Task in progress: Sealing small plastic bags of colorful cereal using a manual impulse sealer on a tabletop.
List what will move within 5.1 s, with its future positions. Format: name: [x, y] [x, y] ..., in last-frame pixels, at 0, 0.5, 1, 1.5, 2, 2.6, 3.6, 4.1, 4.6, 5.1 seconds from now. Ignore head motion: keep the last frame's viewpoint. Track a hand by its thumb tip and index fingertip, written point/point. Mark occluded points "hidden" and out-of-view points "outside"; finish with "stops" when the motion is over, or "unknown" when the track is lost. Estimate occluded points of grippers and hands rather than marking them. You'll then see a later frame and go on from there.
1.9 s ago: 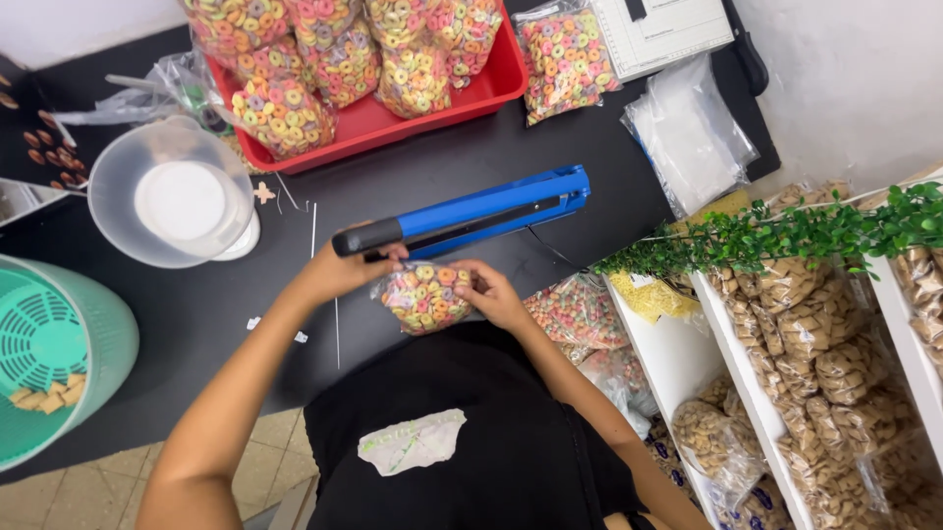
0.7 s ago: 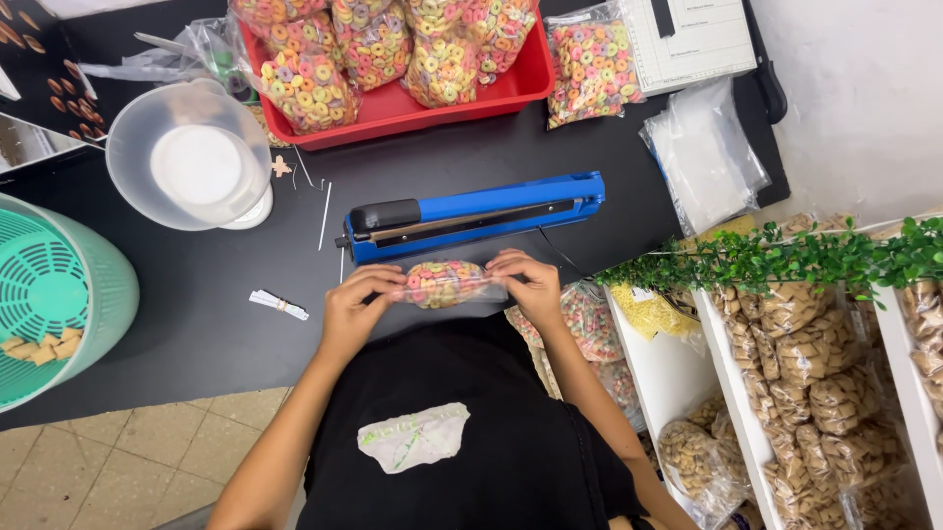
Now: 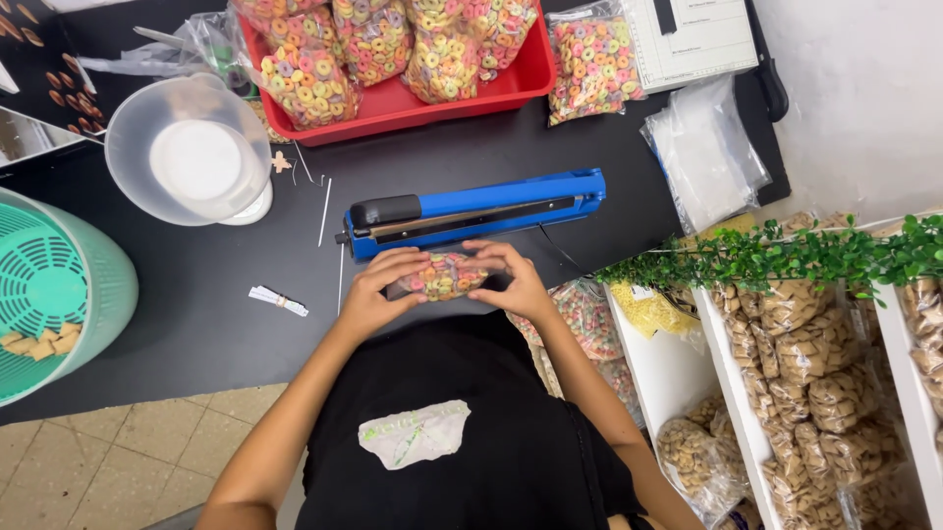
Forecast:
small clear bag of colorful cereal: [445, 275] [444, 274] [442, 275] [443, 272] [443, 269] [440, 272] [457, 261] stops
left hand: [430, 296]/[428, 266] [413, 277]/[413, 272] [394, 275]/[392, 275] [390, 272]/[389, 274] [391, 271]/[390, 271] [417, 314]/[397, 257] [444, 285]/[434, 257] [439, 260]/[437, 257] [432, 245]/[433, 246] [423, 267]/[401, 276]
right hand: [461, 297]/[475, 264] [479, 269]/[487, 257] [493, 267]/[500, 255] [492, 265]/[502, 256] [493, 266]/[503, 259] [470, 315]/[482, 247] [466, 283]/[472, 242] [476, 263]/[474, 247] stops

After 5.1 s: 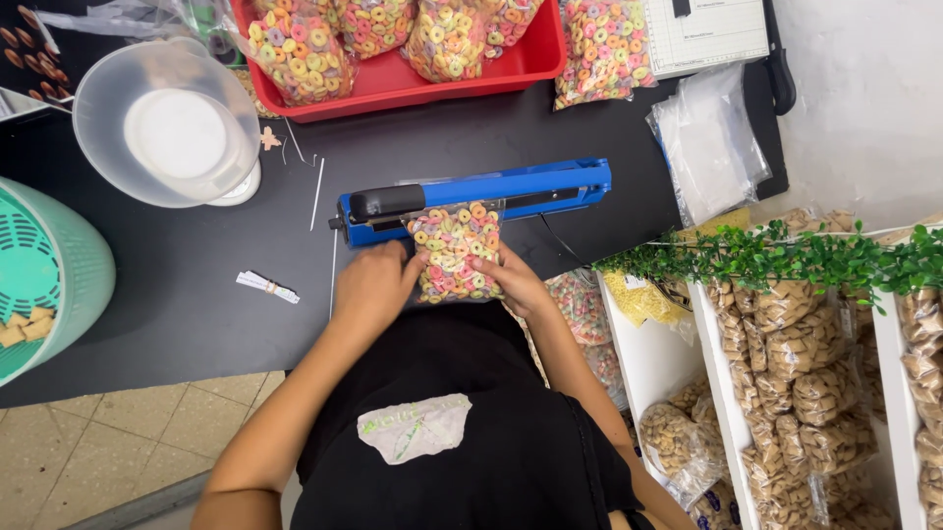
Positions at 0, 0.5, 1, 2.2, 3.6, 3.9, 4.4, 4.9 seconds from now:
small clear bag of colorful cereal: [457, 253] [461, 255] [462, 254] [459, 247] [462, 222] [461, 227] [465, 227] [479, 224]
left hand: [425, 260]/[401, 267] [488, 242]/[487, 208] [477, 234]/[481, 208] [459, 210]/[490, 179] [465, 157]/[491, 146] [460, 165]/[492, 160] [457, 169]/[495, 152] [482, 175]/[502, 177]
right hand: [473, 257]/[473, 235] [473, 274]/[475, 237] [471, 271]/[474, 234] [473, 270]/[476, 232] [481, 274]/[480, 241] [478, 277]/[477, 244] [478, 267]/[480, 234] [477, 250]/[479, 215]

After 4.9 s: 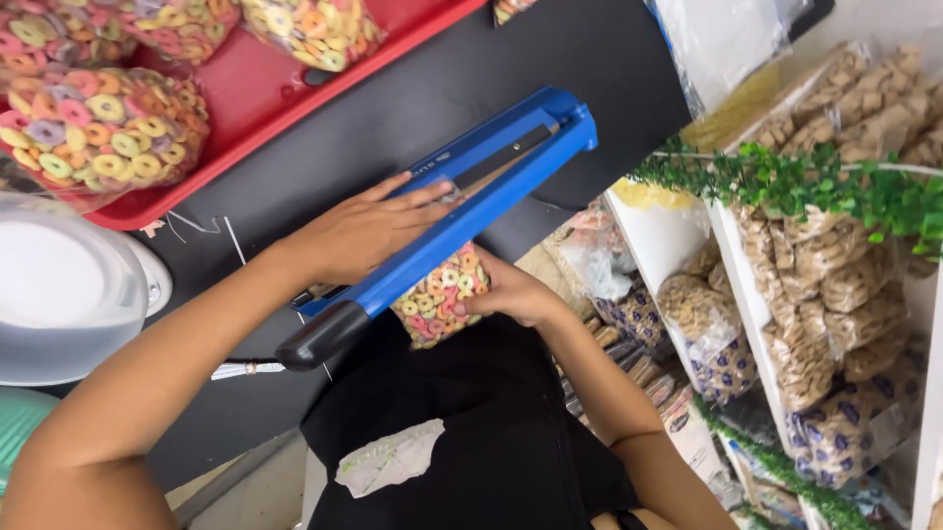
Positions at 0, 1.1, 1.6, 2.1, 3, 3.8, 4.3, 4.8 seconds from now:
blue impulse sealer with black handle: [446, 218] [446, 218] [422, 234] [419, 217] [424, 203] [426, 202] [428, 201] [421, 209]
left hand: [422, 245]/[448, 224] [341, 225]/[365, 183] [382, 338]/[362, 277] [340, 284]/[317, 250] [329, 272]/[312, 245] [326, 274]/[311, 250] [326, 274]/[311, 250] [325, 300]/[304, 270]

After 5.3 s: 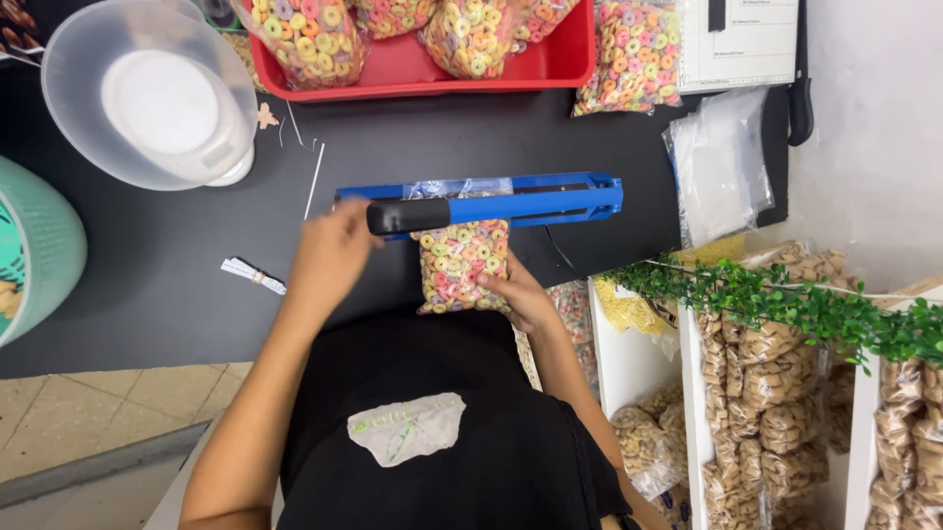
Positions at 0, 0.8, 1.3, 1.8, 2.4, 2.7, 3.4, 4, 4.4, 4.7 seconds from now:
left hand: [369, 216]/[379, 217] [457, 269]/[447, 255] [457, 264]/[447, 249] [455, 262]/[448, 247] [456, 263]/[449, 248] [453, 262]/[448, 248] [449, 266]/[443, 253] [454, 260]/[444, 248] [456, 259]/[450, 245] [446, 258]/[439, 247]
right hand: [479, 277]/[488, 239] [405, 290]/[407, 238] [460, 250]/[486, 221] [474, 248]/[493, 223] [470, 241]/[494, 221] [395, 259]/[417, 231] [367, 263]/[383, 226] [396, 265]/[414, 228] [462, 237]/[488, 220] [369, 266]/[387, 224]

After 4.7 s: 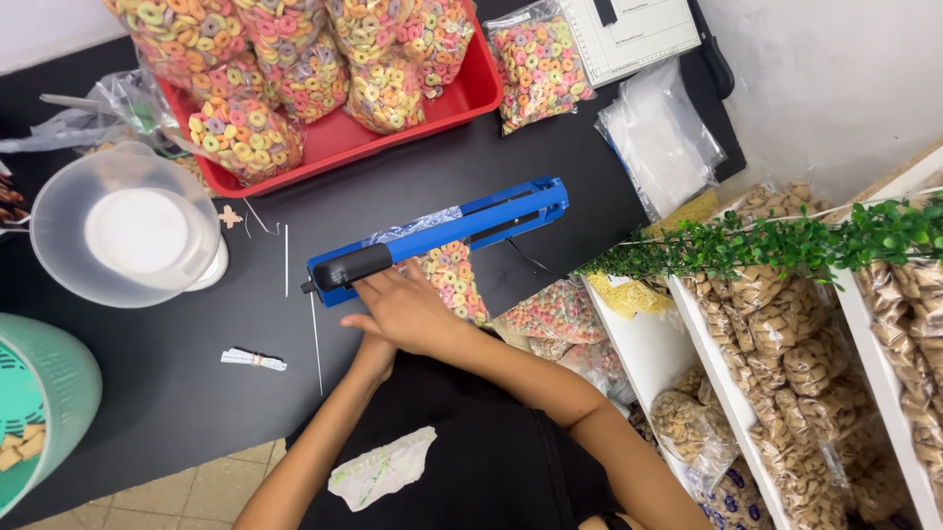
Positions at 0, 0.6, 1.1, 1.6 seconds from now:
right hand: [342, 320]/[352, 278] [471, 238]/[472, 238] [470, 242]/[471, 244] [473, 237]/[479, 255]

